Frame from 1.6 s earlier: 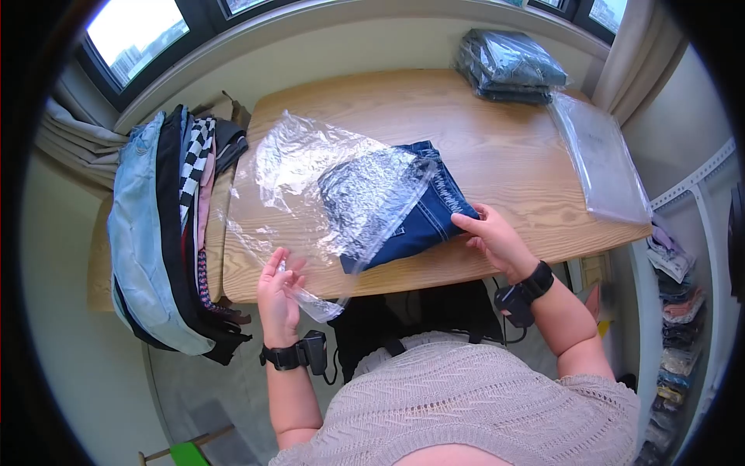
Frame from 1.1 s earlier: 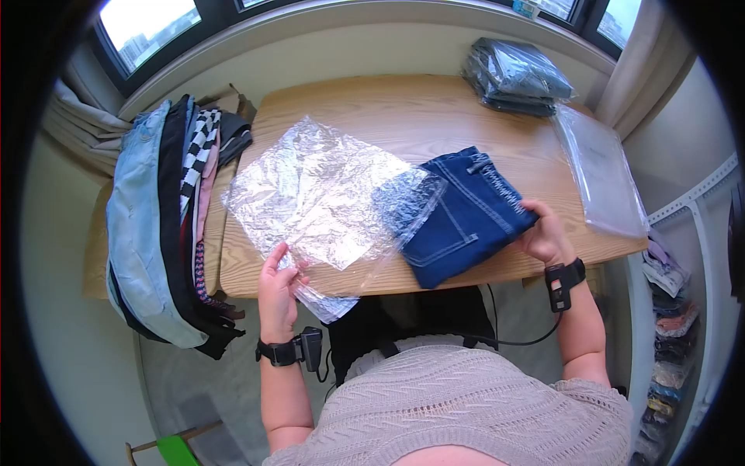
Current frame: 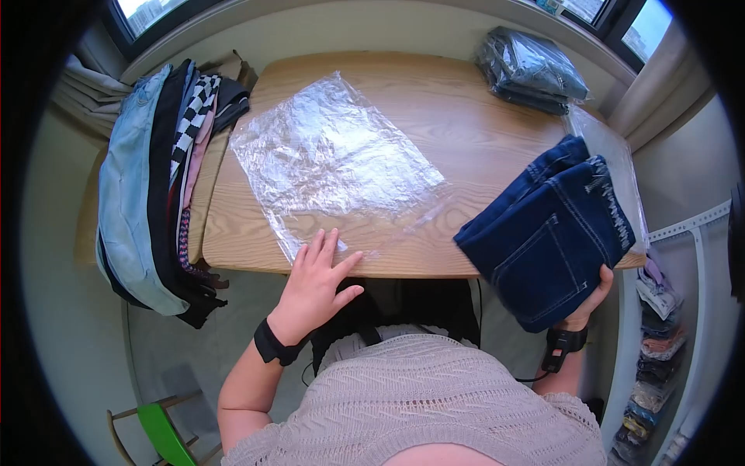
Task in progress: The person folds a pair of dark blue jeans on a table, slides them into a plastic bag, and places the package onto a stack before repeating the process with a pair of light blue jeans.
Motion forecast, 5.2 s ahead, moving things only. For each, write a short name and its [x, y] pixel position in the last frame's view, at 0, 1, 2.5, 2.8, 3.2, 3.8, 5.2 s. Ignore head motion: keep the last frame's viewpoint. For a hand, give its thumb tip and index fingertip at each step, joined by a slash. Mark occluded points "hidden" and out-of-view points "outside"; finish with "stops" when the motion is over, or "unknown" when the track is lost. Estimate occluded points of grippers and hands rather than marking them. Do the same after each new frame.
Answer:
dark blue jeans: [547, 233] [410, 282] [354, 204] [311, 153] [295, 128] [294, 140] [294, 140]
clear plastic bag: [335, 169] [337, 154] [322, 153] [315, 169] [306, 160] [318, 189] [318, 189]
left hand: [356, 290]/[356, 253] [329, 252]/[340, 209] [412, 283]/[381, 247] [399, 288]/[373, 247] [382, 297]/[372, 261] [239, 284]/[241, 291] [295, 265]/[304, 236]
right hand: [605, 265]/[582, 235] [465, 250]/[434, 247] [401, 203]/[382, 189] [340, 154]/[328, 151] [320, 122]/[312, 121] [443, 186]/[440, 209] [496, 247]/[496, 218]

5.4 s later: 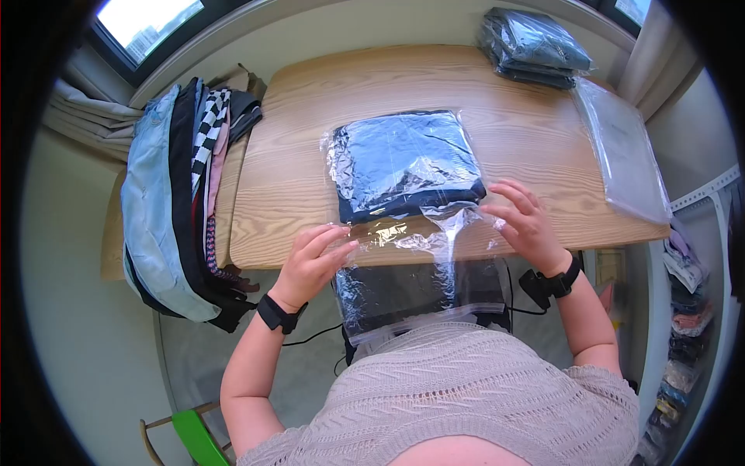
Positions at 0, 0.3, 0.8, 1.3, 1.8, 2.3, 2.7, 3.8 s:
dark blue jeans: [405, 164] [404, 168] [406, 189] [405, 189] [401, 184] stops
clear plastic bag: [412, 210] [412, 204] [404, 190] [406, 189] [402, 184] [397, 184] stops
left hand: [337, 256]/[352, 239] [338, 253]/[345, 244] [324, 224]/[337, 245] [328, 220]/[338, 240] [385, 218]/[391, 185] [385, 222]/[386, 184] [385, 222]/[387, 185] [369, 218]/[376, 185]
right hand: [504, 225]/[487, 209] [499, 220]/[489, 216] [499, 204]/[496, 219] [416, 227]/[411, 197] [404, 221]/[404, 189] [414, 216]/[412, 182] [417, 208]/[416, 178] [440, 198]/[425, 175]

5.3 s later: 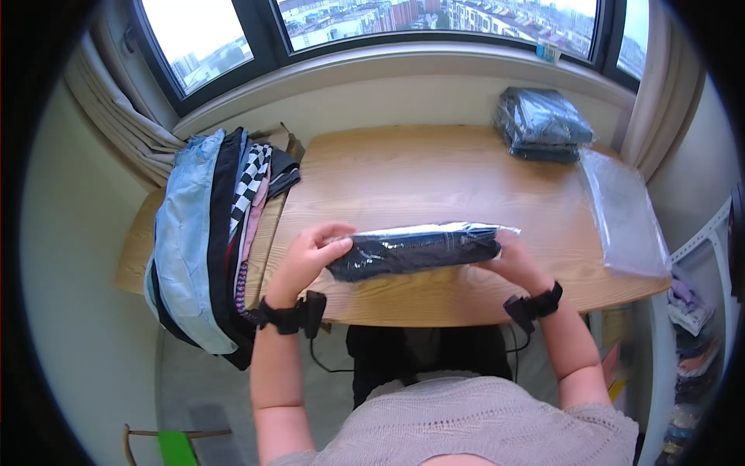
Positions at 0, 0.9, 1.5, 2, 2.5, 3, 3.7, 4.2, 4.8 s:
dark blue jeans: [417, 252] [443, 264] [451, 262] [459, 265] [558, 141] [549, 102] stops
clear plastic bag: [419, 249] [441, 264] [451, 262] [459, 265] [556, 141] [549, 102] stops
left hand: [349, 241]/[356, 234] [387, 264]/[390, 267] [392, 265]/[404, 264] [400, 278]/[409, 276] [385, 284]/[386, 291] [384, 285]/[383, 285] [385, 283]/[384, 285] [253, 256]/[253, 254] [189, 259]/[191, 261]
right hand: [474, 263]/[473, 232] [502, 245]/[502, 240] [468, 337]/[460, 323] [490, 278]/[478, 271] [596, 153]/[583, 141] [564, 111]/[560, 118] [541, 145]/[538, 146] [404, 222]/[398, 224] [408, 216]/[399, 218]

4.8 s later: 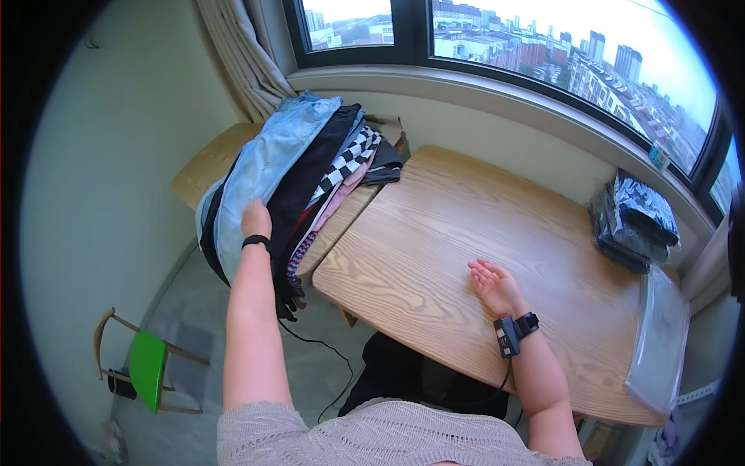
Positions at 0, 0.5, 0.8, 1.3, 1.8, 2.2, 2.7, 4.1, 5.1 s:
light blue jeans: [263, 169] [273, 164] [346, 239] [378, 291] [383, 285] [361, 292] [209, 293] [219, 300] [251, 325]
left hand: [260, 204]/[261, 205] [318, 143]/[326, 149] [452, 322]/[456, 313] [336, 231]/[329, 217] [325, 224]/[310, 218] [285, 269]/[294, 261] [101, 335]/[99, 323] [178, 298]/[178, 302] [204, 333]/[188, 291]
right hand: [488, 263]/[478, 261] [484, 262]/[475, 260] [479, 263]/[460, 269] [442, 301]/[444, 289] [445, 294]/[445, 288] [421, 270]/[436, 261] [228, 170]/[217, 170] [200, 299]/[204, 299] [235, 303]/[234, 289]

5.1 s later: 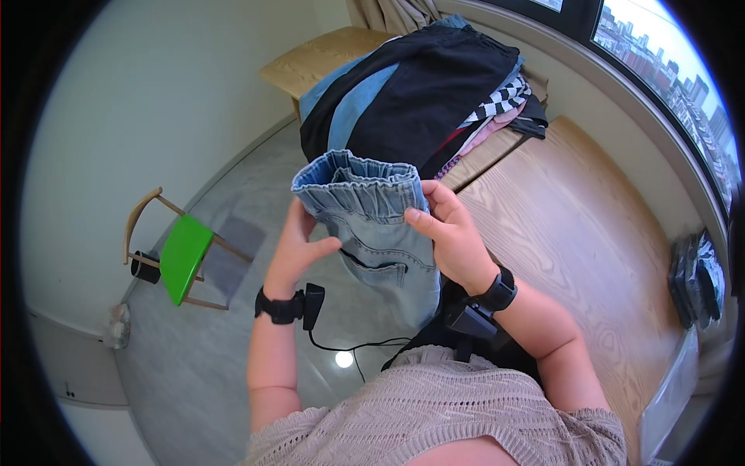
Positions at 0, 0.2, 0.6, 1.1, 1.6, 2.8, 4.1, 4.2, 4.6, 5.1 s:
light blue jeans: [378, 239] [384, 234] [417, 201] [309, 135] [359, 261] [584, 302] [579, 295] [581, 294] [582, 294] [595, 295]
left hand: [334, 239]/[308, 178] [352, 222]/[344, 173] [365, 167]/[358, 133] [110, 98]/[131, 77] unknown
right hand: [407, 211]/[401, 192] [432, 210]/[427, 186] [487, 195]/[486, 158] [427, 284]/[450, 234] [516, 311]/[514, 305] [639, 379]/[634, 385] [624, 290]/[628, 287] [624, 293]/[627, 289] [623, 293]/[625, 290] [593, 348]/[597, 336]

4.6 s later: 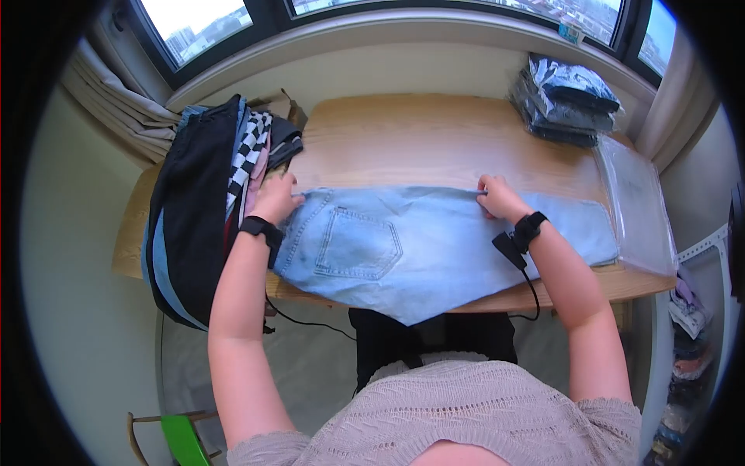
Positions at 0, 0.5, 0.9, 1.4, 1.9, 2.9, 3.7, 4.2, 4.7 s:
light blue jeans: [433, 242] [428, 247] [433, 246] [428, 252] [426, 255] [428, 250] [469, 248] [464, 244] [460, 243]
left hand: [299, 199]/[291, 183] [418, 324]/[417, 293] [408, 293]/[418, 273] [378, 317]/[392, 291] [358, 311]/[372, 290] [357, 284]/[363, 275] [408, 292]/[406, 265] stops
right hand: [480, 198]/[480, 192] [463, 299]/[456, 285] [439, 315]/[434, 293] [433, 344]/[421, 316] [462, 302]/[458, 278] [490, 262]/[495, 259] [597, 271]/[612, 270] [613, 249]/[611, 243] [606, 238]/[596, 229]

